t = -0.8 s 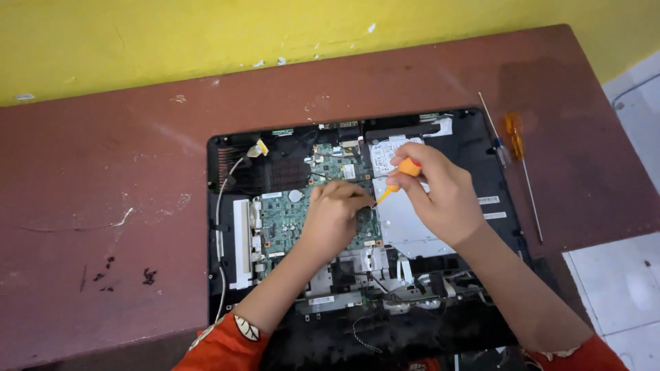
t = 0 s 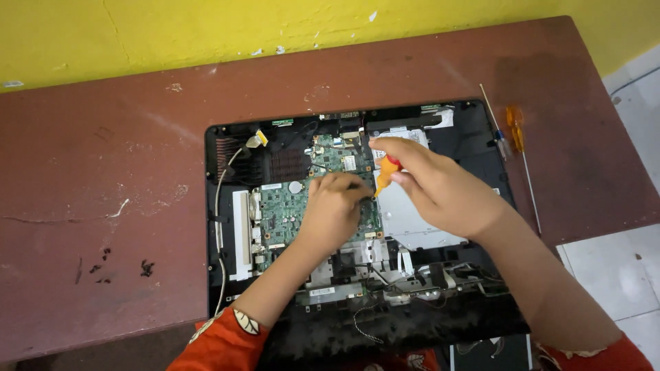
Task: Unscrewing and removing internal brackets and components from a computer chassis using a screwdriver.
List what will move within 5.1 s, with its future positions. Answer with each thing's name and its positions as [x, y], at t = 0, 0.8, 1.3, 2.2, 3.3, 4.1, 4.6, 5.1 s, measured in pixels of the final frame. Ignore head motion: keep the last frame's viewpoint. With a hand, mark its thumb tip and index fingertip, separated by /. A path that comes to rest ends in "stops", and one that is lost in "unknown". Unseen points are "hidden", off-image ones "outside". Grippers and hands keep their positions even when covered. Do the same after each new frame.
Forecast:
short orange screwdriver with red cap: [387, 172] [397, 180] [397, 183] [394, 182] [384, 190] [389, 184] [398, 173] [402, 169]
left hand: [352, 202]/[369, 198] [390, 194]/[388, 187] [389, 194]/[391, 191] [387, 194]/[407, 160] [395, 201]/[390, 192] [396, 203]/[398, 184] [397, 180]/[397, 192] [399, 187]/[400, 182]
right hand: [394, 169]/[373, 144] [373, 195]/[423, 183] [377, 198]/[427, 185] [399, 181]/[408, 166] [374, 170]/[422, 192] [380, 164]/[430, 180] [411, 174]/[413, 170] [386, 179]/[427, 177]

